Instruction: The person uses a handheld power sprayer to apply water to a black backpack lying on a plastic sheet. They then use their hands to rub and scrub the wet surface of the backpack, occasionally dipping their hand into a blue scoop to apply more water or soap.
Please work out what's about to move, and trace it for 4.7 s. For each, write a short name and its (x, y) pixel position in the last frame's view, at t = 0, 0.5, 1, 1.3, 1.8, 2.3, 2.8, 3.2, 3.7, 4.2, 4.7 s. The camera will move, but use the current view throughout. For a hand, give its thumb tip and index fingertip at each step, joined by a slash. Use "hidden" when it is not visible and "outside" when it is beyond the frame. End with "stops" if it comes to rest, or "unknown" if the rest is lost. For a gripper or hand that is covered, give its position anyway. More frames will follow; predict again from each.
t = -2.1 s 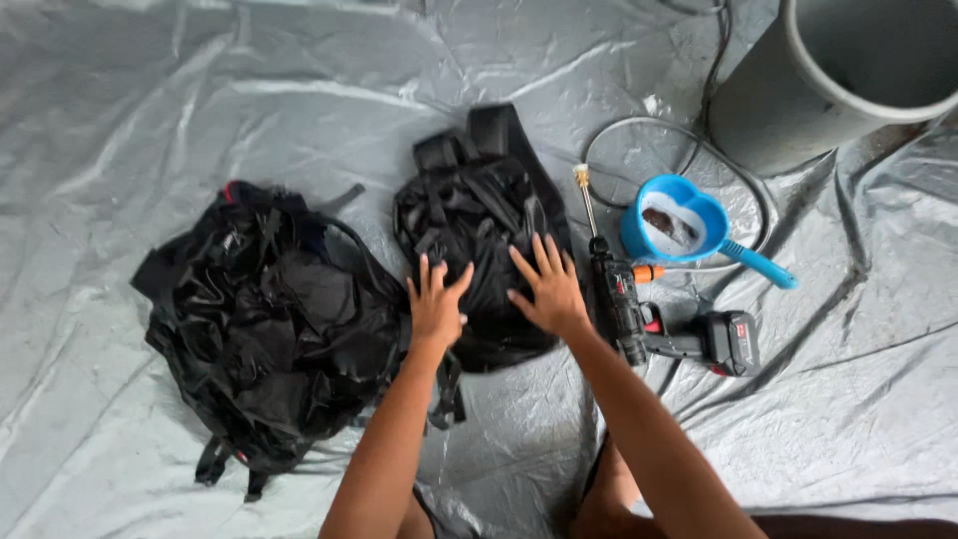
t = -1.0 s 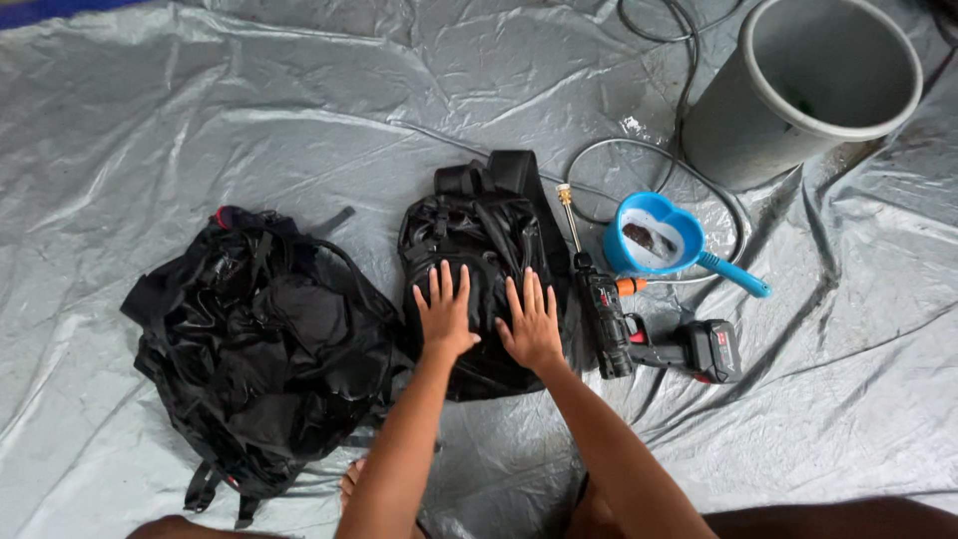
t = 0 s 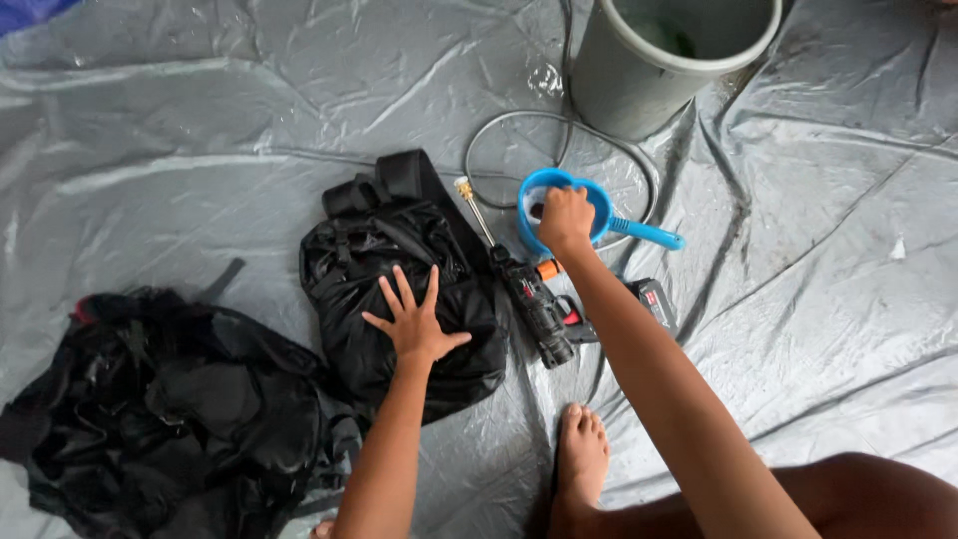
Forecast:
small scrub brush: (542, 208) (559, 191) (541, 182) (430, 273) (414, 282) (416, 319) (414, 327) (408, 320) (408, 295) (422, 282) (436, 294)
left hand: (468, 341)/(434, 268) (468, 334)/(450, 259) (443, 381)/(375, 313) (432, 395)/(371, 323) (433, 405)/(383, 324) (429, 410)/(383, 325) (432, 408)/(383, 321) (431, 404)/(383, 321) (435, 400)/(381, 320) (433, 403)/(384, 320) (436, 368)/(383, 321)
right hand: (551, 222)/(551, 207) (555, 207)/(574, 193) (537, 199)/(557, 179) (423, 289)/(427, 248) (413, 292)/(409, 270) (410, 331)/(410, 307) (412, 339)/(406, 316) (401, 338)/(400, 313) (403, 309)/(405, 285) (417, 295)/(419, 272) (432, 308)/(433, 285)

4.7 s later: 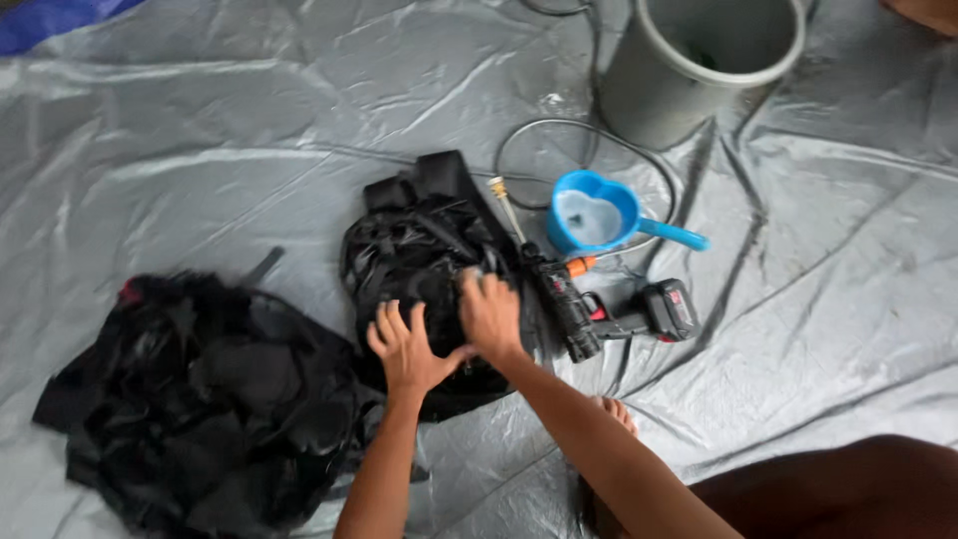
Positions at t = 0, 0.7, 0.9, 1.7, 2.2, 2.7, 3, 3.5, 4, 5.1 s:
small scrub brush: (472, 283) (480, 273) (477, 316) (468, 264) (476, 264) (500, 275) (504, 332) (511, 313) (503, 302) (497, 285)
left hand: (469, 355)/(420, 307) (473, 353)/(445, 287) (468, 354)/(447, 285) (480, 357)/(453, 293) (476, 362)/(456, 290) (477, 356)/(462, 289) (488, 352)/(487, 300) (503, 378)/(467, 297) stops
right hand: (466, 296)/(469, 274) (473, 296)/(472, 270) (474, 331)/(470, 307) (460, 276)/(463, 254) (470, 278)/(472, 255) (493, 291)/(492, 267) (498, 350)/(496, 324) (500, 332)/(503, 306) (495, 315)/(497, 294) (492, 299)/(495, 277)

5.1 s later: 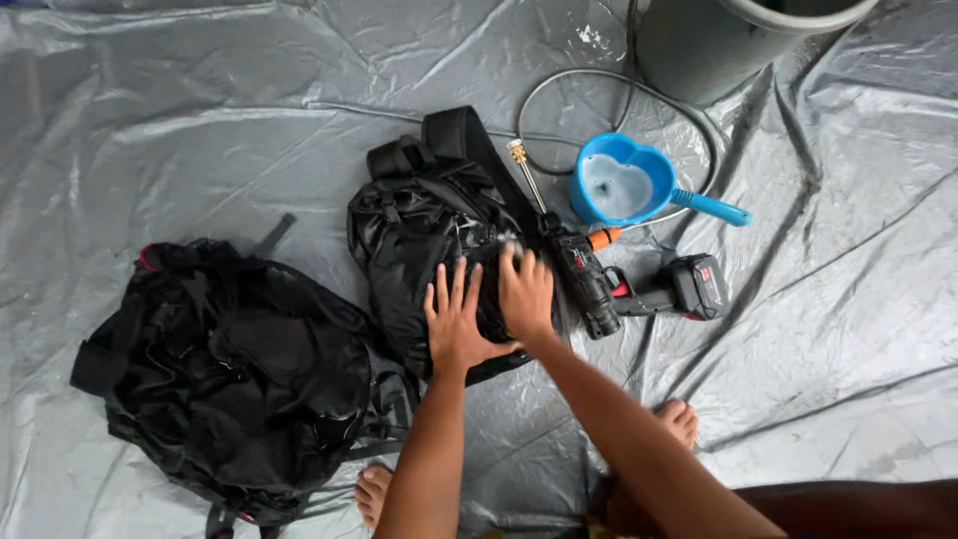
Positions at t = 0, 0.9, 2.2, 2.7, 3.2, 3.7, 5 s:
small scrub brush: (512, 255) (521, 269) (500, 243) (493, 261) (496, 299) (495, 304) (523, 252)
left hand: (518, 347)/(480, 266) (517, 351)/(479, 266) (515, 349)/(475, 265) (512, 345)/(463, 262) (497, 326)/(463, 263) (500, 329)/(463, 263) (519, 342)/(474, 264)
right hand: (506, 269)/(509, 247) (513, 283)/(512, 261) (492, 256)/(493, 234) (482, 275)/(483, 254) (490, 315)/(487, 293) (491, 322)/(488, 301) (520, 264)/(519, 245)

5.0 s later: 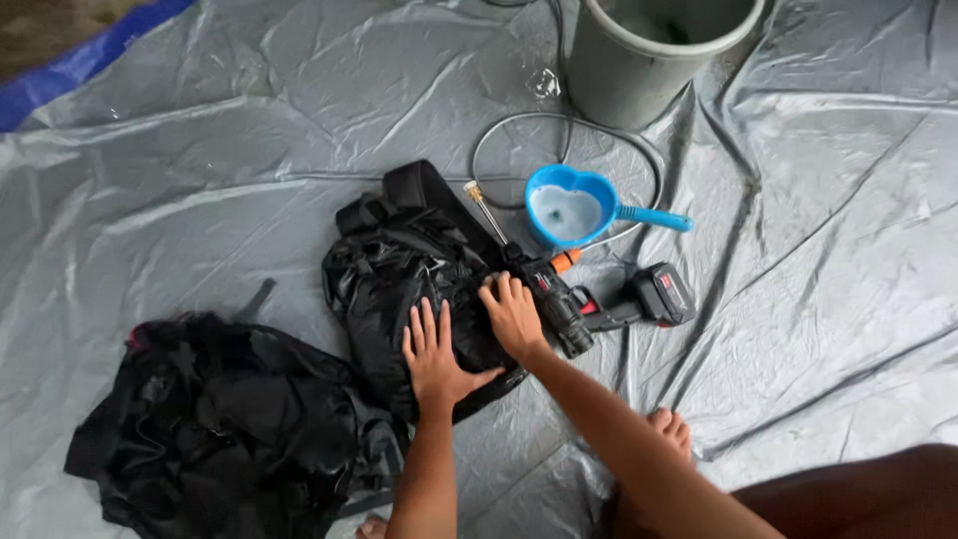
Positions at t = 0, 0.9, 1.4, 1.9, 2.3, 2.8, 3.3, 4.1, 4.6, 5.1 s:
small scrub brush: (493, 286) (473, 335) (466, 338) (466, 322) (479, 289) (459, 284) (472, 314) (547, 198) (552, 187) (472, 247)
right hand: (492, 298)/(487, 280) (471, 351)/(463, 330) (468, 353)/(455, 332) (464, 339)/(453, 320) (473, 306)/(470, 282) (455, 297)/(450, 278) (471, 334)/(462, 308) (552, 205)/(556, 196) (566, 198)/(549, 182) (469, 267)/(469, 230)

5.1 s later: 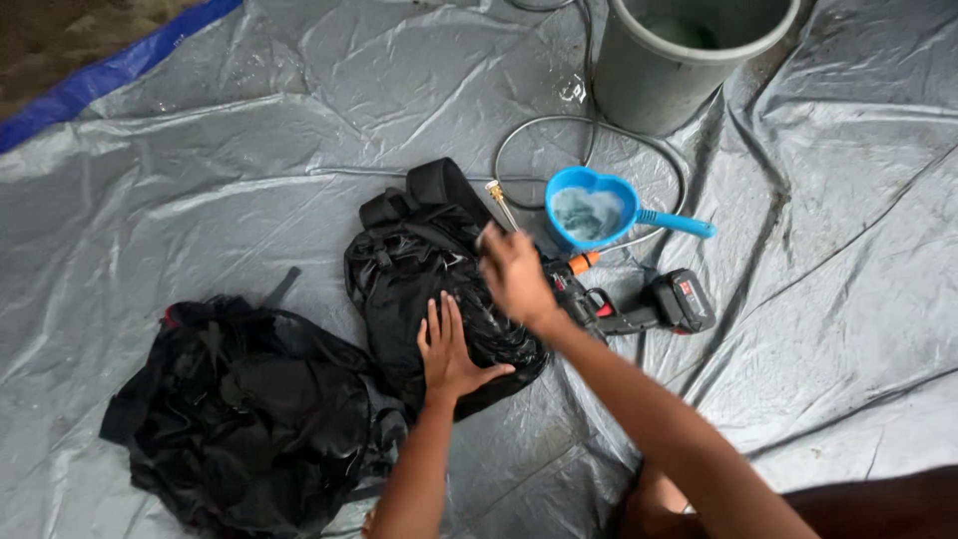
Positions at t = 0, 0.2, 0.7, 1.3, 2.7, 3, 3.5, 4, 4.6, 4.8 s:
small scrub brush: (488, 244) (476, 314) (456, 268) (470, 273) (507, 283) (499, 332) (488, 332) (462, 293) (452, 261) (475, 316)
left hand: (515, 369)/(454, 296) (488, 376)/(450, 302) (501, 378)/(452, 302) (505, 373)/(454, 299) (505, 371)/(453, 296) (492, 369)/(455, 295) (479, 370)/(454, 296) (487, 367)/(452, 297) (494, 382)/(455, 301) (480, 378)/(453, 297)
right hand: (485, 264)/(486, 227) (467, 333)/(462, 301) (448, 283)/(449, 251) (462, 289)/(461, 258) (498, 307)/(498, 270) (494, 351)/(485, 318) (485, 353)/(474, 323) (457, 314)/(452, 283) (441, 283)/(442, 246) (469, 335)/(461, 301)

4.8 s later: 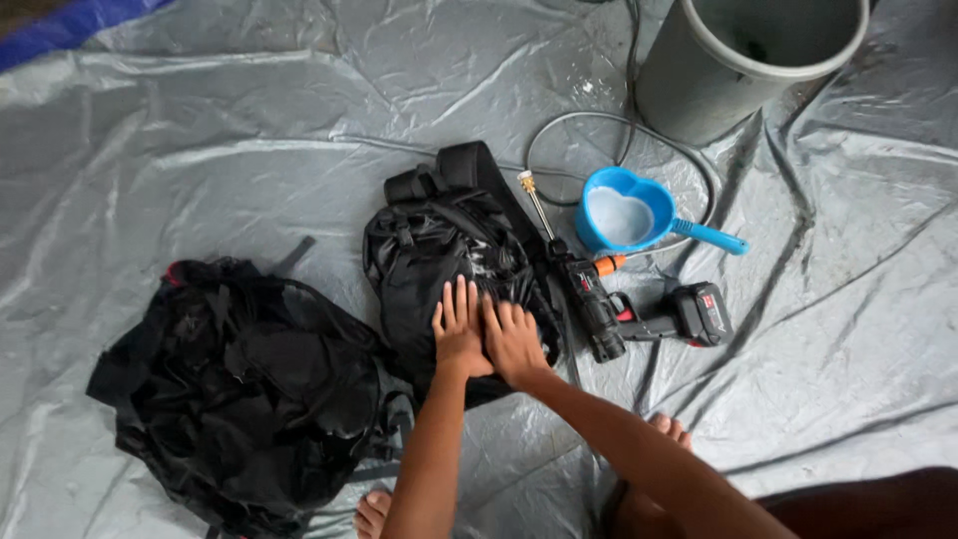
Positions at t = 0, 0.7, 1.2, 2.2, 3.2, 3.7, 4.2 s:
small scrub brush: (495, 308) (496, 304) (519, 257) (516, 337) (498, 272) (499, 328) (488, 324)
left hand: (490, 370)/(472, 285) (498, 363)/(471, 283) (504, 373)/(472, 284) (483, 363)/(471, 279) (504, 371)/(472, 285) (456, 340)/(443, 346) (463, 362)/(449, 354)
right hand: (487, 326)/(483, 291) (487, 322)/(484, 293) (511, 275)/(515, 246) (511, 364)/(509, 332) (502, 286)/(485, 262) (497, 353)/(487, 320) (487, 346)/(486, 318)

